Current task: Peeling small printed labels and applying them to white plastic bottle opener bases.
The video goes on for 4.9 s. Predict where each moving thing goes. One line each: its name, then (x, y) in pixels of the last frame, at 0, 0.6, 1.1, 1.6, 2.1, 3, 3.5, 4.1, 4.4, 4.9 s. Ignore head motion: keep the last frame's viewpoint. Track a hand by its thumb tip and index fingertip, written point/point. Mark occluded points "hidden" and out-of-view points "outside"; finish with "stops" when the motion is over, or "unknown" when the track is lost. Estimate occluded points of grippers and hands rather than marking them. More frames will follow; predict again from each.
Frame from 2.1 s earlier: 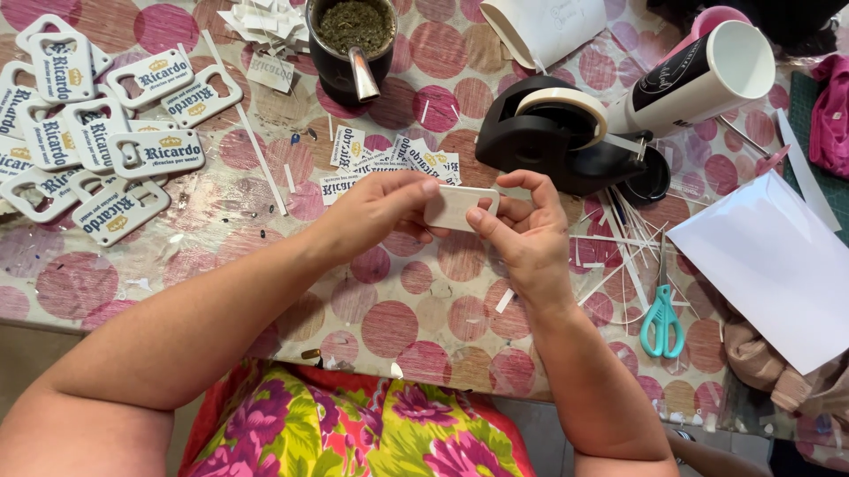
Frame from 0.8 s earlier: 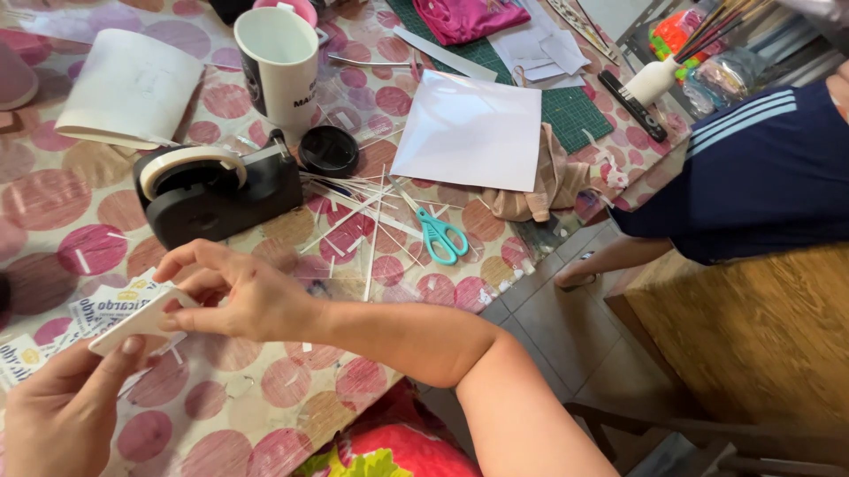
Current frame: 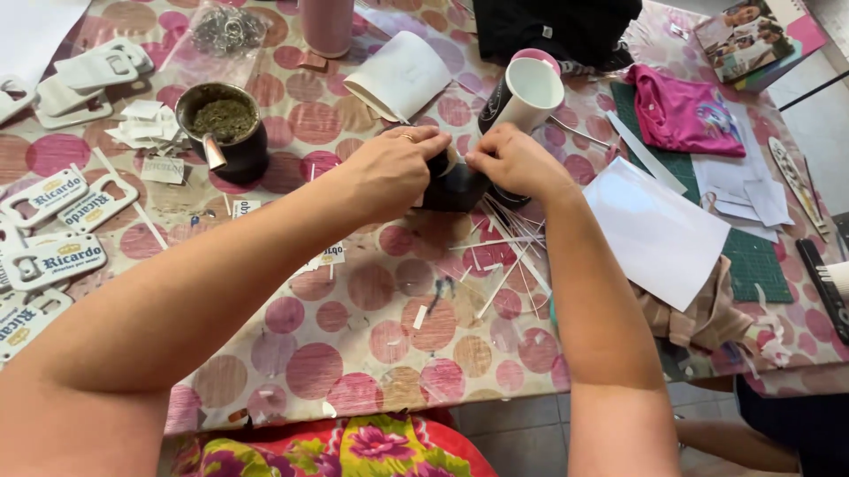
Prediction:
white plastic bottle opener: hidden hidden hidden (343, 184) (340, 192) (347, 200) (335, 198) (326, 207) (339, 224) (79, 258)
left hand: (420, 182)/(421, 181) (452, 214)/(447, 193) (460, 188)/(458, 183) (335, 194)/(335, 188) (325, 210)/(325, 200) (329, 214)/(332, 203) (322, 204)/(325, 206) (334, 217)/(336, 214) (334, 232)/(337, 229) (60, 272)/(83, 273)
right hand: (471, 158)/(475, 165) (502, 169)/(500, 172) (541, 183)/(531, 180) (369, 206)/(370, 203) (335, 208)/(338, 211) (348, 209)/(349, 210) (345, 222)/(348, 214) (325, 232)/(316, 206) (332, 221)/(338, 217) (367, 223)/(360, 209)

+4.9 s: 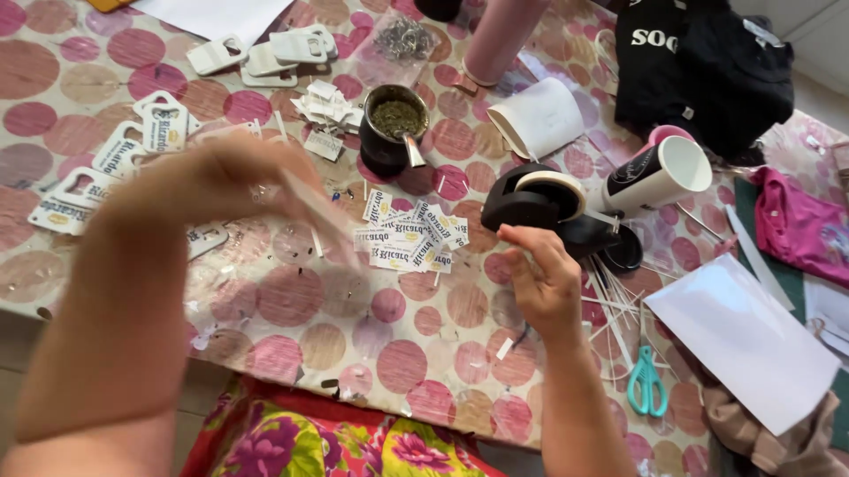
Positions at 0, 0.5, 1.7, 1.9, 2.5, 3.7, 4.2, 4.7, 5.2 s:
white plastic bottle opener: (316, 212) (293, 41) (282, 60) (282, 60) (282, 60) (282, 60) hidden hidden hidden
white plastic bottle opener: (234, 141) (234, 141) (269, 193) (288, 247) (337, 248) (462, 237) stops
small printed paper label: hidden hidden hidden hidden (414, 257) (523, 241) (458, 241) stops
left hand: (305, 220)/(321, 226) (285, 39)/(260, 23) (266, 214)/(265, 204) (294, 246)/(291, 242) (317, 214)/(346, 244) (434, 223)/(452, 210) (447, 255)/(462, 223) (448, 243)/(460, 217) (447, 239)/(456, 214)
right hand: (511, 249)/(505, 234) (496, 258)/(499, 236) (426, 269)/(428, 242) (417, 270)/(422, 249) (413, 276)/(415, 249) (559, 227)/(535, 224) (468, 248)/(476, 235) (480, 233)/(508, 208) (471, 241)/(495, 221)

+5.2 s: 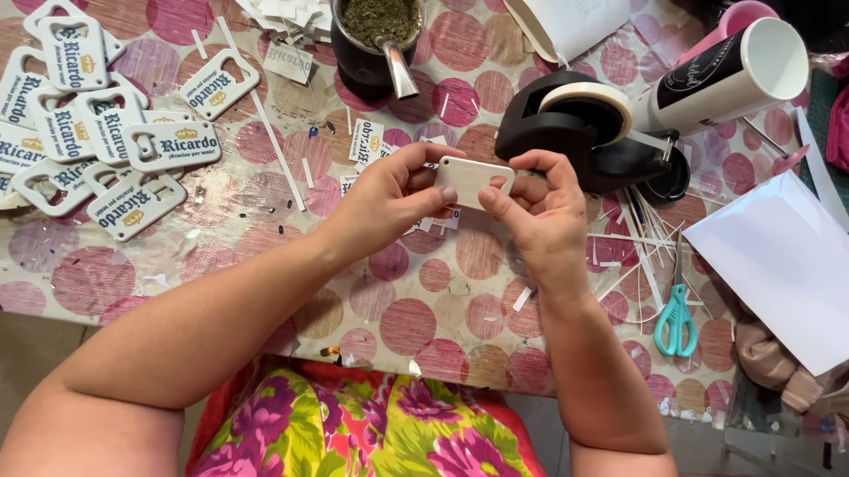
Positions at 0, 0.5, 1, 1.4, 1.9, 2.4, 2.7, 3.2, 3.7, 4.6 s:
left hand: (453, 192)/(464, 156) (453, 187)/(468, 158) (450, 183)/(467, 157) (450, 179)/(466, 156) (450, 180)/(466, 157) (451, 183)/(467, 159) (450, 184)/(467, 160) (417, 139)/(468, 171) (455, 189)/(470, 173) (461, 189)/(470, 173)

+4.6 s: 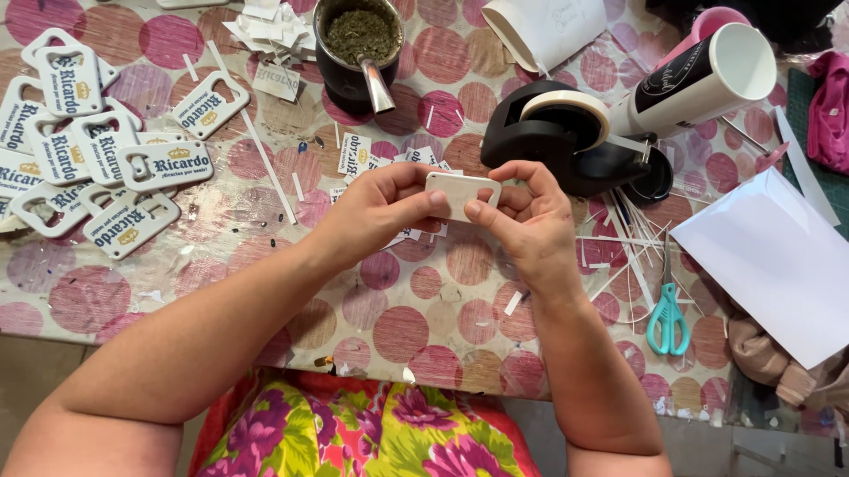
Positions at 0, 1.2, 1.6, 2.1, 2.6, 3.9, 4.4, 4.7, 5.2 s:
white plastic bottle opener: (463, 197) hidden hidden hidden (504, 186) (480, 169) (463, 165) (459, 177) (461, 192)
small printed paper label: (454, 199) hidden hidden hidden (496, 189) (470, 175) (453, 170) (447, 180) (449, 193)
left hand: (444, 197)/(453, 181) (581, 150)/(570, 145) (598, 182)/(583, 176) (599, 177)/(588, 171) (500, 195)/(493, 196) (469, 188)/(475, 177) (450, 181)/(445, 183) (450, 187)/(445, 199) (459, 197)/(450, 195)
right hand: (470, 204)/(494, 174) (666, 138)/(671, 150) (655, 165)/(645, 166) (648, 173)/(651, 174) (680, 186)/(688, 164) (486, 183)/(482, 181) (476, 187)/(496, 202) (459, 212)/(461, 208) (451, 211)/(463, 175)

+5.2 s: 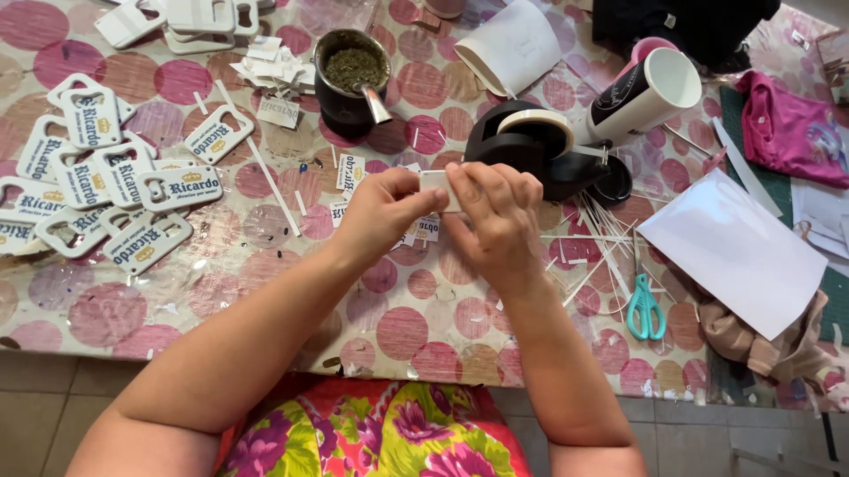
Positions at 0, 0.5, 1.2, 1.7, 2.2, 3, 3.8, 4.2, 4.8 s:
white plastic bottle opener: (448, 189) (452, 201) (154, 62) stops
white plastic bottle opener: (219, 134) (219, 134) (219, 134) (226, 122) (380, 215) (409, 266) hidden hidden hidden
dark mate cup with metal straw: (353, 81) (353, 81) (353, 81) (353, 81) (353, 81) (350, 83) (347, 207) stops
left hand: (447, 193)/(438, 195) (445, 215)/(427, 218) (150, 52)/(106, 35) (213, 147)/(206, 142) (369, 244)/(392, 214) (397, 261)/(415, 247) (394, 298)/(416, 282) (391, 292)/(410, 279) (397, 300)/(411, 292)
right hand: (441, 205)/(450, 170) (460, 211)/(463, 188) (479, 211)/(480, 189) (483, 201)/(484, 182) (471, 189)/(481, 157) (325, 124)/(362, 55) (330, 273)/(368, 150) stops

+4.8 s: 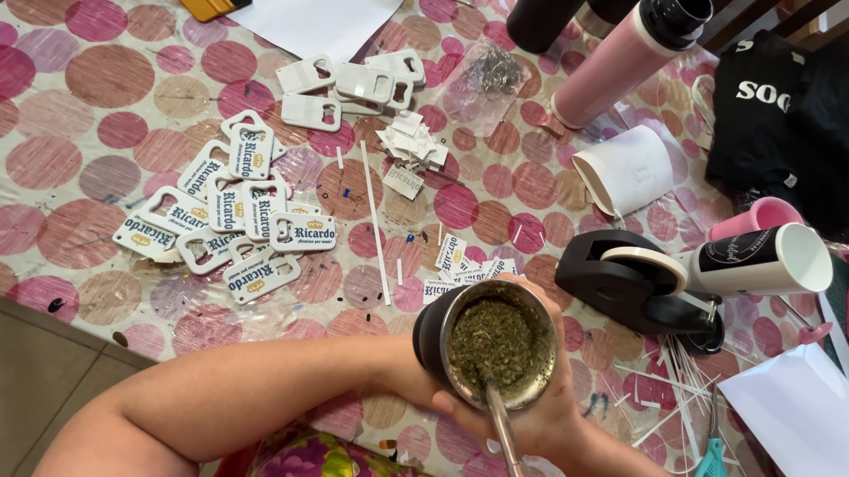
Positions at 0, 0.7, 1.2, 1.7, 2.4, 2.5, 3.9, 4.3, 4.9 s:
white plastic bottle opener: hidden (504, 400) (512, 327) (486, 250) (489, 256) (489, 256) (505, 294) (505, 302) (505, 302)
dark mate cup with metal straw: (487, 341) (523, 147) (521, 171) stops
small printed paper label: hidden hidden hidden (510, 314) (535, 318) (533, 319) (497, 296) (499, 302) (498, 303)
left hand: (474, 410)/(486, 401) (484, 395)/(508, 388) (497, 339)/(519, 302) (475, 262)/(481, 234) (475, 266)/(483, 239) (475, 267)/(482, 240) (489, 302)/(507, 271) (493, 311)/(510, 280) (494, 312)/(511, 282)
right hand: (444, 397)/(517, 286) (485, 173)/(553, 131) (543, 235)/(602, 183) (504, 340)/(502, 307) (534, 328)/(532, 315) (547, 328)/(545, 315) (548, 299)/(583, 272) (506, 315)/(550, 277) (507, 311)/(547, 278)

